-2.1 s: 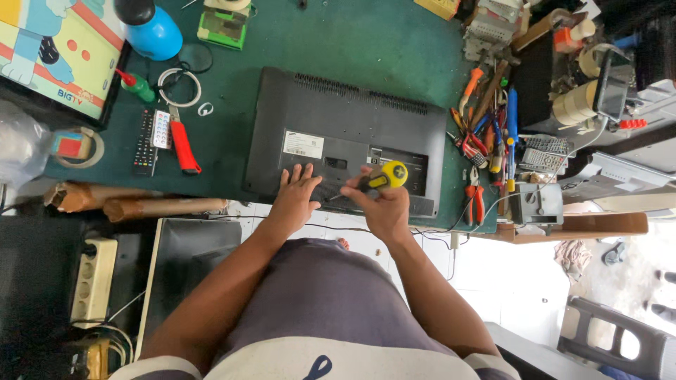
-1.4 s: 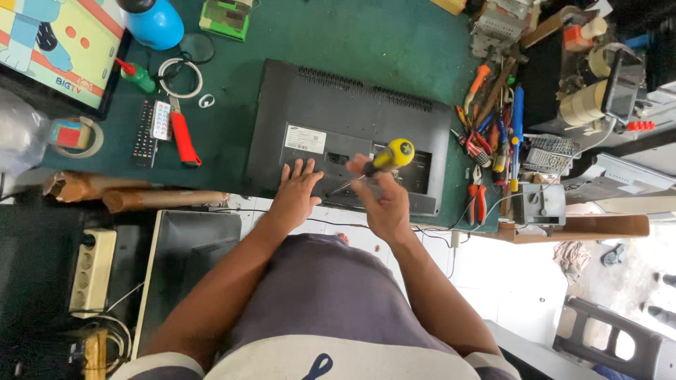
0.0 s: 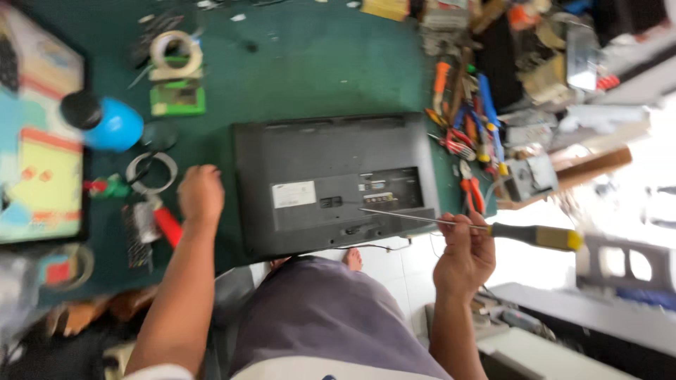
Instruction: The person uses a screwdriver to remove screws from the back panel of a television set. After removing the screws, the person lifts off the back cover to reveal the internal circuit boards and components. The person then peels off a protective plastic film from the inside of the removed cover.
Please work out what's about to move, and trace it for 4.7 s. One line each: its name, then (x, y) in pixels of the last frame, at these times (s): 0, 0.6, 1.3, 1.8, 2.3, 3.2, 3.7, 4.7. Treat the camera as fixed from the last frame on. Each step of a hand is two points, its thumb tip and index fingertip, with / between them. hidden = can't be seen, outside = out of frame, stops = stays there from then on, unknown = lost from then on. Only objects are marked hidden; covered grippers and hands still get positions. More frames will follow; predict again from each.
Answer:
long screwdriver with yellow and black handle: (492, 229) (524, 203) (526, 125) (495, 124) (426, 124) (477, 161) (472, 165) (472, 165)
left hand: (216, 173)/(214, 171) (294, 203)/(272, 181) (286, 195)/(263, 192) (280, 193)/(246, 185) (279, 198)/(238, 184) (291, 202)/(280, 187) (375, 238)/(377, 221) (404, 229)/(396, 198)
right hand: (460, 227)/(473, 217) (502, 193)/(508, 188) (509, 121)/(506, 121) (470, 124)/(472, 120) (409, 128)/(407, 121) (472, 169)/(477, 155) (451, 200)/(453, 193) (427, 223)/(425, 217)

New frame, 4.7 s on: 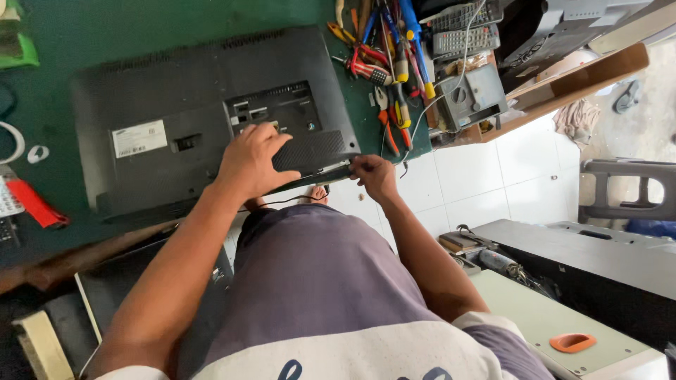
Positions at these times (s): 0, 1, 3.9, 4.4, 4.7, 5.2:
black plastic TV back cover: (214, 125) (130, 67) hidden outside outside hidden
left hand: (296, 178)/(286, 142) (267, 46)/(255, 3) unknown
right hand: (354, 169)/(353, 162) (331, 63)/(346, 14) (363, 250)/(360, 257) (365, 243)/(359, 250) (355, 199)/(350, 204) (345, 144)/(352, 140)

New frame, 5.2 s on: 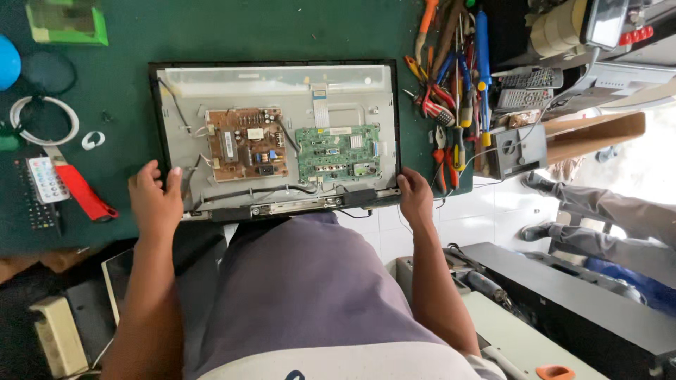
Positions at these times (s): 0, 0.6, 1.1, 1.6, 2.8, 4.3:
flat-screen TV body with circuit boards: (279, 139) (283, 136) (280, 136) (273, 124) (274, 133) (274, 133)
left hand: (175, 170)/(155, 164) (165, 195)/(153, 185) (200, 226)/(156, 198) (193, 212)/(160, 192) (215, 224)/(157, 201) (213, 227)/(159, 200)
right hand: (399, 175)/(403, 169) (400, 186)/(403, 166) (389, 200)/(408, 171) (385, 194)/(402, 172) (388, 203)/(412, 168) (393, 209)/(409, 208)

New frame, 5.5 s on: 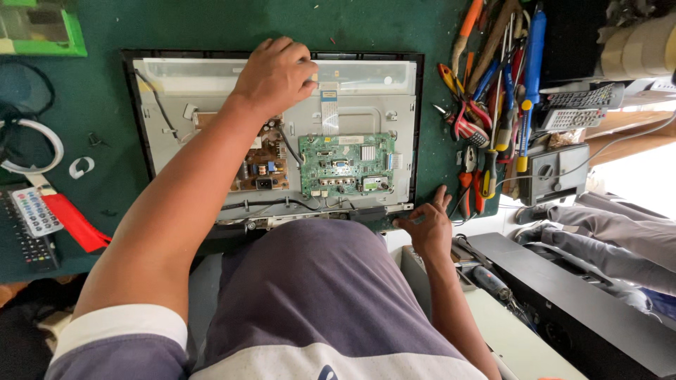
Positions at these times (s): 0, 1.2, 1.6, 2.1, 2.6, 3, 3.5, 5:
white ribbon cable with blue tip: (330, 111) (330, 111) (330, 111) (330, 103) (332, 107) (332, 107) (333, 107) (342, 153)
left hand: (313, 83)/(311, 69) (323, 128)/(329, 107) (321, 115)/(318, 96) (334, 108)/(325, 92) (330, 106)/(320, 90) (328, 105)/(318, 90) (327, 108)/(319, 91) (348, 167)/(353, 148)
right hand: (397, 224)/(412, 223) (409, 94)/(409, 82) (399, 88)/(396, 82) (343, 99)/(341, 89) (345, 98)/(341, 90) (342, 90)/(336, 92) (343, 90)/(337, 94) (409, 88)/(409, 84)

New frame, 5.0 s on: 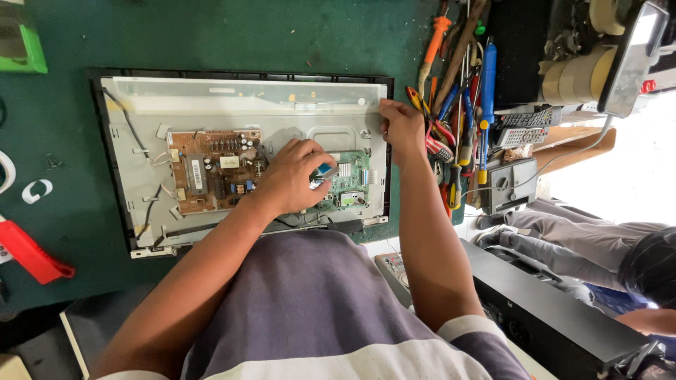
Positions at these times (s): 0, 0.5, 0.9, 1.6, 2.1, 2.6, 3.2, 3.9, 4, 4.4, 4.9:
left hand: (327, 184)/(331, 166) (328, 166)/(326, 158) (322, 165)/(321, 156) (315, 154)/(314, 152) (326, 147)/(325, 128) (324, 151)/(324, 125) (326, 149)/(323, 126) (326, 154)/(322, 127) (327, 153)/(323, 127) (327, 152)/(322, 131) (330, 126)/(323, 123)
right hand: (381, 109)/(380, 105) (378, 107)/(380, 109) (386, 107)/(384, 101) (379, 107)/(383, 107) (376, 107)/(383, 111) (372, 110)/(382, 112) (377, 105)/(383, 111) (366, 107)/(381, 95) (363, 105)/(378, 95) (363, 100)/(380, 102) (361, 91)/(381, 92)

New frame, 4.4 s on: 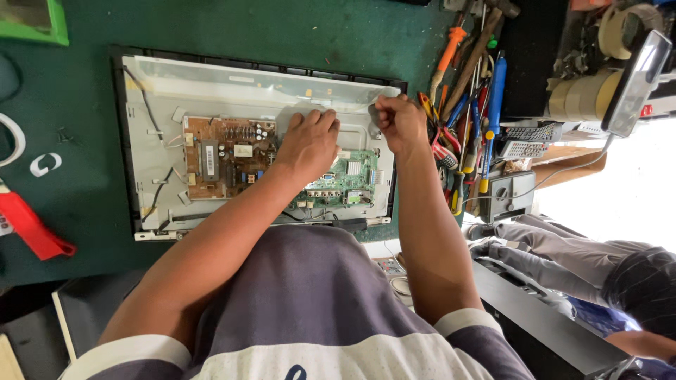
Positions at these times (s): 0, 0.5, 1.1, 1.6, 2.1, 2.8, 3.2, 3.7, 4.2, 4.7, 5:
translucent white plastic film strip: (262, 85) (263, 82) (267, 86) (271, 83) (271, 81) (257, 82) (253, 89) (252, 91) (251, 95) (245, 97) (240, 97)
left hand: (339, 148)/(336, 127) (344, 122)/(337, 119) (349, 93)/(347, 97) (337, 90)/(326, 98) (317, 91)/(318, 97) (290, 93)/(284, 96) (280, 96)/(271, 96) (281, 94)/(275, 89) (275, 92)/(264, 86) (264, 95)/(257, 94) (259, 98)/(248, 97)
right hand: (378, 99)/(394, 103) (378, 90)/(398, 93) (374, 78)/(398, 77) (431, 90)/(428, 93) (419, 153)/(413, 154) (424, 150)/(413, 152) stops

